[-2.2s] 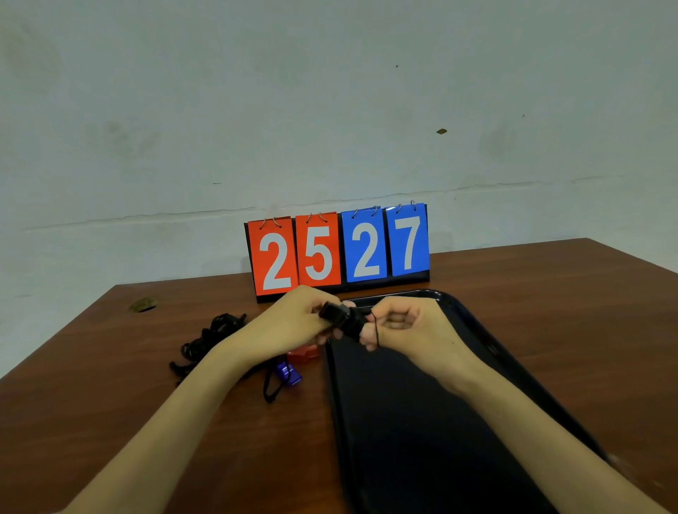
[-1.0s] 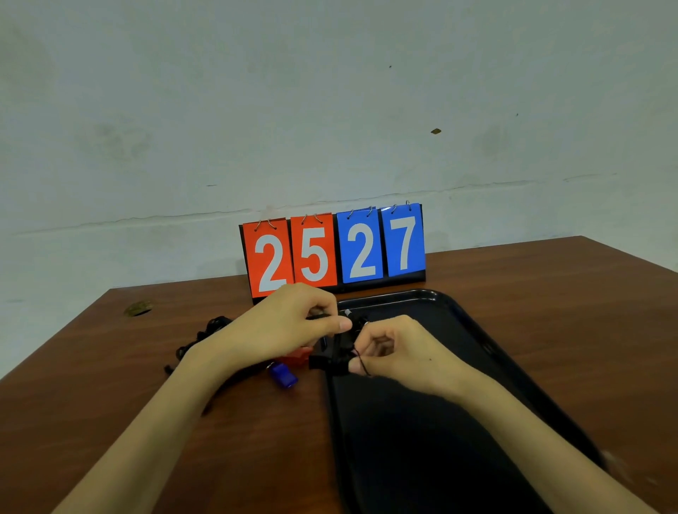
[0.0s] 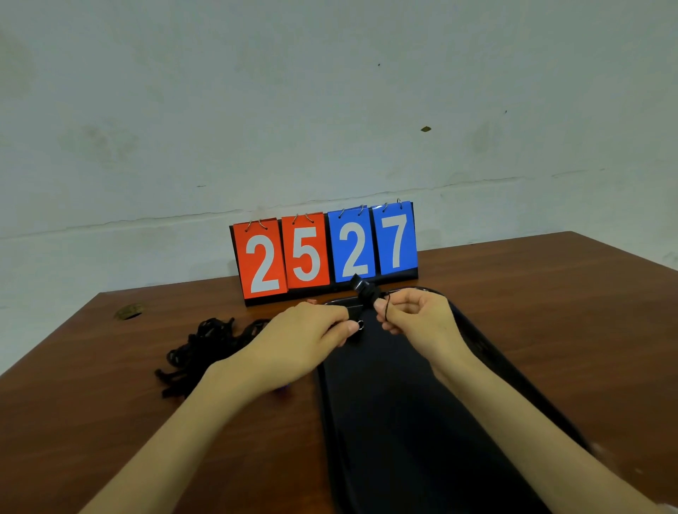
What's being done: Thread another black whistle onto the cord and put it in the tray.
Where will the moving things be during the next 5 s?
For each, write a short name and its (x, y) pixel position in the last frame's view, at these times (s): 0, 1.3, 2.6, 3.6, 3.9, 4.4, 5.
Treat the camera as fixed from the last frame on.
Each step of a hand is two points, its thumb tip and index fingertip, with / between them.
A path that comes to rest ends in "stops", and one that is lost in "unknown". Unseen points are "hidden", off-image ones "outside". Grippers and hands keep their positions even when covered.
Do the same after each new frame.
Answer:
black whistle with black cord: (367, 291) (366, 277) (357, 297) (354, 306) (356, 304) (357, 307) (366, 288)
left hand: (359, 319)/(347, 339) (348, 293)/(352, 275) (347, 308)/(343, 303) (353, 315)/(348, 316) (345, 312)/(349, 308) (342, 318)/(343, 299) (336, 292)/(336, 279)
right hand: (376, 303)/(376, 303) (374, 299)/(353, 297) (349, 318)/(340, 317) (348, 328)/(341, 329) (349, 324)/(340, 328) (350, 328)/(342, 333) (370, 308)/(364, 313)

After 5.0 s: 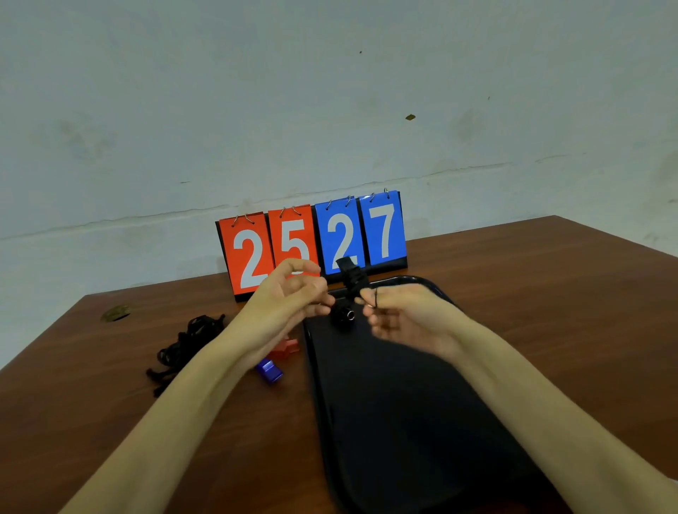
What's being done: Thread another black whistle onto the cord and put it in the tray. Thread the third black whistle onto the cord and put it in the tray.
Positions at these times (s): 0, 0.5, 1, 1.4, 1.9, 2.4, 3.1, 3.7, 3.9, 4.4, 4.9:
black whistle with black cord: (354, 278) (379, 296) hidden hidden hidden hidden hidden hidden (375, 304) stops
gray-tipped black whistle with cord: hidden hidden (281, 321) (277, 316) (272, 311) (267, 306) (274, 296) (283, 226) (302, 192) (378, 265) (393, 280)
left hand: (325, 284)/(325, 271) (291, 308)/(298, 307) (241, 298)/(249, 300) (267, 318)/(270, 312) (259, 325)/(251, 326) (259, 291)/(266, 291) (242, 272)/(243, 280) (276, 287)/(276, 272) (241, 275)/(245, 279) (232, 273)/(229, 280) (199, 255)/(217, 257)
right hand: (360, 298)/(354, 303) (388, 297)/(394, 307) (364, 287)/(371, 298) (280, 321)/(271, 309) (279, 320)/(269, 307) (271, 307)/(268, 292) (273, 297)/(280, 287) (266, 241)/(268, 236) (286, 206)/(281, 199) (375, 275)/(377, 251) (395, 286)/(396, 266)

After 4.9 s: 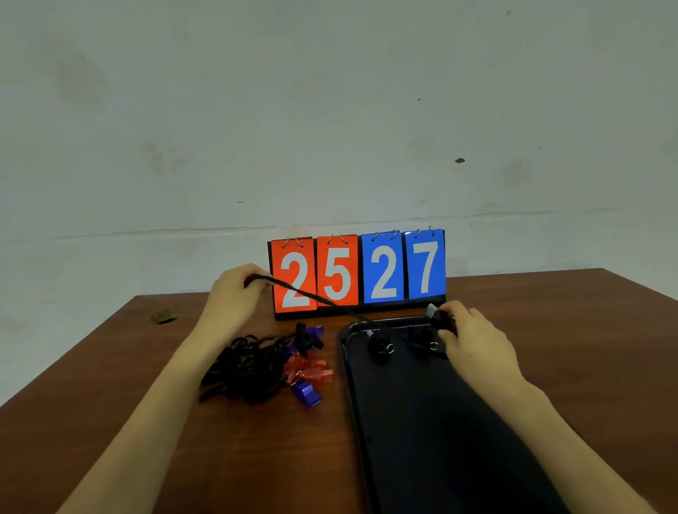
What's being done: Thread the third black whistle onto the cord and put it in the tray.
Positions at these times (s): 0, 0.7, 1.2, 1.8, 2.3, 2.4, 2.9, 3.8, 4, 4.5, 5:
gray-tipped black whistle with cord: (441, 319) (418, 285) (415, 320) (385, 337) (401, 341) (400, 356) (372, 370) (410, 333) (389, 363) (387, 344) (422, 322)
left hand: (256, 273)/(271, 277) (415, 293)/(428, 306) (386, 345)/(387, 347) (390, 334)/(393, 354) (412, 367)/(402, 375) (413, 361)/(397, 368) (388, 333)/(377, 344) (414, 338)/(399, 352) (410, 354)/(391, 353) (391, 334)/(390, 363) (412, 350)/(405, 364)
right hand: (441, 325)/(442, 305) (412, 304)/(408, 289) (422, 334)/(418, 313) (397, 356)/(399, 344) (413, 356)/(410, 344) (403, 365)/(399, 354) (388, 375)/(383, 366) (418, 349)/(417, 337) (397, 371)/(392, 364) (399, 358)/(401, 347) (430, 335)/(435, 328)

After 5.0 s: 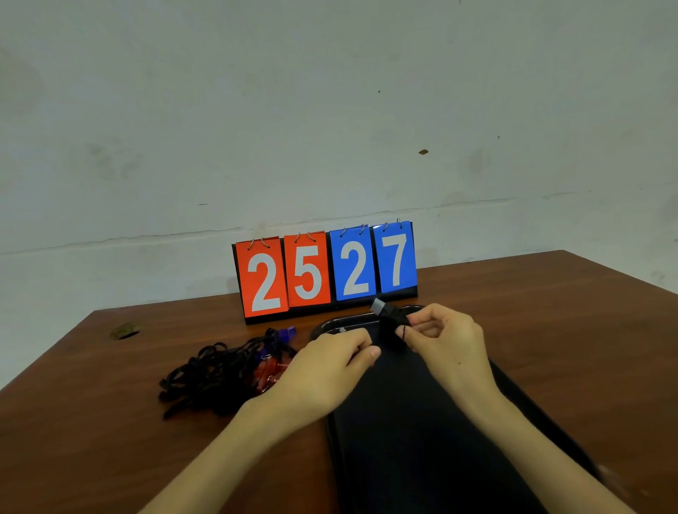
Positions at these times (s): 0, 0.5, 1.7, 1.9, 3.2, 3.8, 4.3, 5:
gray-tipped black whistle with cord: (390, 316) (346, 386) (362, 360) (345, 383) (360, 342) (361, 344) (347, 374) (372, 329)
left hand: (380, 346)/(375, 360) (373, 334)/(359, 352) (374, 345)/(361, 346) (365, 354)/(361, 356) (344, 350)/(355, 343) (341, 349)/(355, 345) (337, 382)/(348, 367) (358, 341)/(361, 334)
right hand: (399, 328)/(402, 321) (359, 389)/(360, 380) (364, 367)/(368, 360) (359, 393)/(360, 385) (369, 356)/(368, 346) (368, 365)/(366, 361) (361, 388)/(358, 388) (381, 351)/(379, 350)

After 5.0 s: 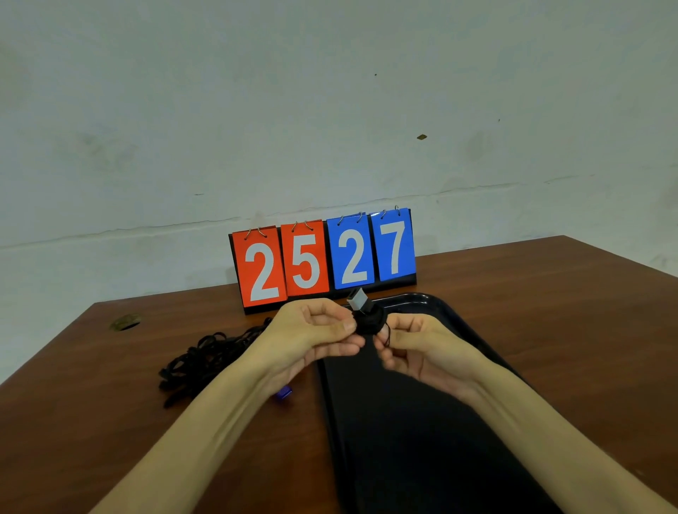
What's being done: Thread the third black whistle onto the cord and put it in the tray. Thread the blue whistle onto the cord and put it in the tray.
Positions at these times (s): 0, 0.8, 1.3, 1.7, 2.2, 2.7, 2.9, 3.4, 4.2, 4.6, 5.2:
gray-tipped black whistle with cord: (367, 315) (362, 324) (361, 325) (355, 334) (427, 303) (435, 305) (426, 305) (421, 314) stops
blue whistle with black cord: (285, 322) (285, 322) (285, 322) (285, 322) (285, 322) (285, 322) (285, 322) (301, 314) (329, 301) (415, 256) (424, 336)
left hand: (354, 328)/(357, 321) (350, 339)/(348, 322) (346, 330)/(355, 326) (345, 346)/(362, 344) (350, 329)/(348, 310) (409, 323)/(391, 297) (397, 321)/(385, 301) (325, 314)/(327, 287) (283, 364)/(286, 345) (252, 342)/(252, 356) (237, 343)/(267, 337)
right hand: (377, 337)/(375, 336) (372, 345)/(369, 346) (372, 346)/(370, 347) (368, 353)/(362, 349) (439, 310)/(436, 310) (431, 297)/(435, 319) (426, 298)/(432, 292) (340, 314)/(340, 312) (327, 295)/(320, 296) (413, 244)/(408, 265) (408, 364)/(417, 353)

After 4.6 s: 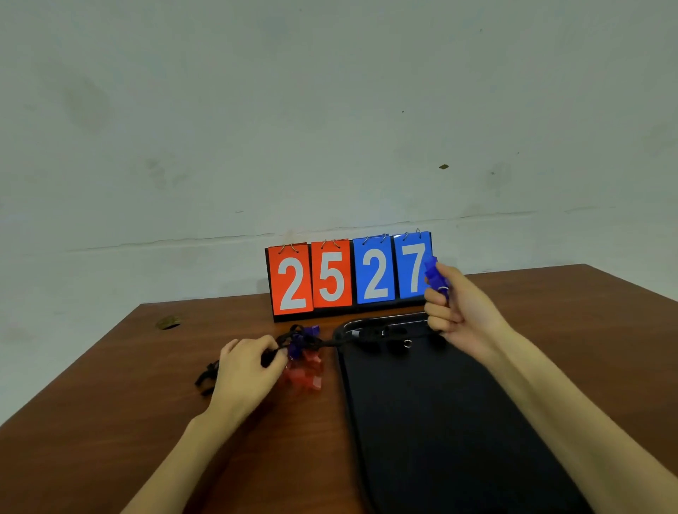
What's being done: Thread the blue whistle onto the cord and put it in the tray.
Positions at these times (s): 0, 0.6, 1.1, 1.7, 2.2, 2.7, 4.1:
blue whistle with black cord: (434, 276) (439, 350) (397, 329) (411, 325) (379, 321) (412, 316) (384, 361)
left hand: (285, 345)/(284, 357) (273, 343)/(300, 340) (387, 339)/(373, 316) (368, 349)/(382, 318) (377, 322)/(401, 333) (378, 355)/(385, 372) (380, 361)/(379, 358)
right hand: (432, 265)/(427, 283) (424, 373)/(433, 365) (396, 342)/(401, 334) (389, 329)/(408, 326) (371, 320)/(366, 324) (414, 306)/(391, 311) (386, 363)/(375, 356)

